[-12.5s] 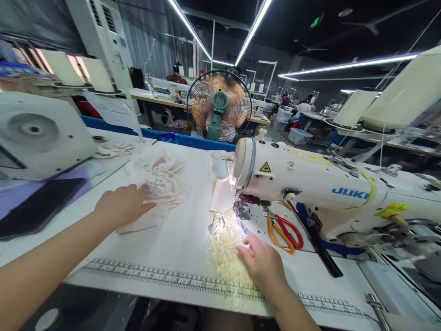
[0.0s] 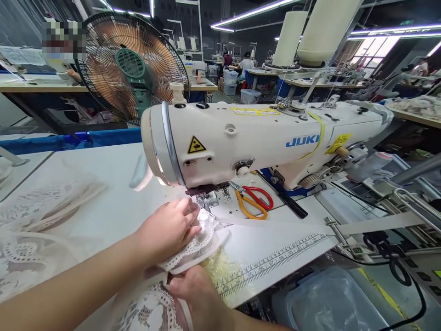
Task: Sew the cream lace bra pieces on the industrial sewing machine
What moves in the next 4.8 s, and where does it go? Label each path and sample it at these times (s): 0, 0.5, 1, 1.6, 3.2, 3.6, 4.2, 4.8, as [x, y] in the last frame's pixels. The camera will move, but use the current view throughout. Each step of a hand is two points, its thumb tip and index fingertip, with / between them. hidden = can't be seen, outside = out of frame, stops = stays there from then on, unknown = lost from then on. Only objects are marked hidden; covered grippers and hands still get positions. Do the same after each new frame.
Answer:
cream lace bra piece: [165, 271] [168, 264] [163, 280] [155, 278] [153, 235] [159, 240] [167, 248] [170, 244]
left hand: [198, 225]/[196, 216] [188, 229]/[198, 211] [198, 281]/[205, 292] [188, 263]/[204, 254] [178, 204]/[187, 203] unknown
right hand: [167, 289]/[141, 273] [162, 287]/[141, 277] [234, 256]/[214, 256] [217, 265]/[217, 259] [202, 262]/[211, 245] [195, 275]/[200, 256] [196, 258]/[195, 247] [201, 246]/[198, 233]

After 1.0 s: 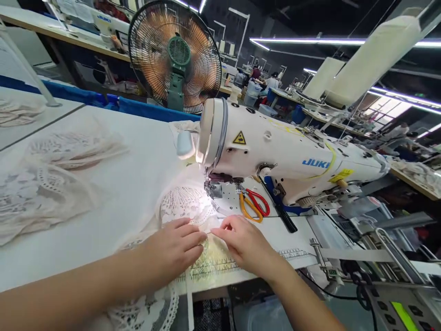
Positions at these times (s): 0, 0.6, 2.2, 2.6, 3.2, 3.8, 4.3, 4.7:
cream lace bra piece: [165, 241] [159, 238] [163, 202] [167, 208] [173, 217] [173, 216] [179, 213] [181, 209]
left hand: [195, 251]/[198, 262] [190, 234]/[204, 231] [191, 183]/[197, 186] unknown
right hand: [229, 241]/[212, 236] [213, 244]/[213, 240] [198, 239]/[209, 227] [192, 247]/[199, 233] [196, 233]/[195, 225] [200, 225]/[199, 215] [206, 217]/[204, 212] [206, 211]/[205, 209]

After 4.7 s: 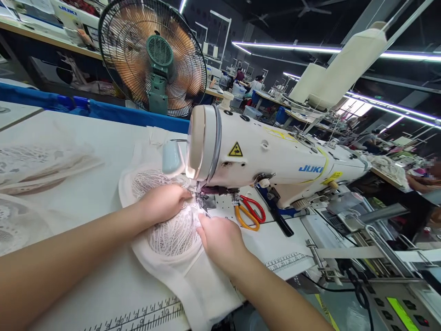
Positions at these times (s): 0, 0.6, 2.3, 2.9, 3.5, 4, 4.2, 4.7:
cream lace bra piece: [171, 228] [172, 224] [186, 220] [181, 201] [176, 189] [175, 184] [176, 182] [169, 154]
left hand: [181, 199]/[190, 198] [170, 252]/[179, 210] unknown
right hand: [201, 228]/[199, 224] [220, 251]/[203, 238] [225, 261]/[203, 235] [224, 256]/[213, 257] [220, 243]/[202, 228] [218, 250]/[200, 214] [217, 255]/[200, 218] [211, 257]/[198, 236]

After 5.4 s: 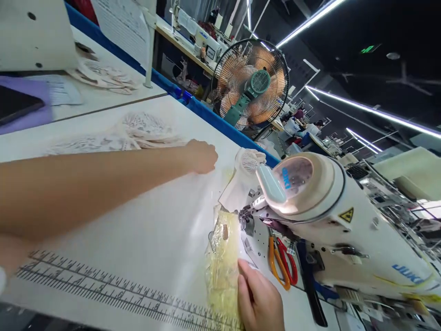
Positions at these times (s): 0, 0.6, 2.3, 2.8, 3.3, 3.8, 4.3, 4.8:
cream lace bra piece: [134, 138] hidden hidden hidden outside outside outside hidden
left hand: [212, 167]/[208, 163] [41, 115]/[56, 135] unknown
right hand: [245, 280]/[235, 263] [238, 308]/[230, 287] unknown

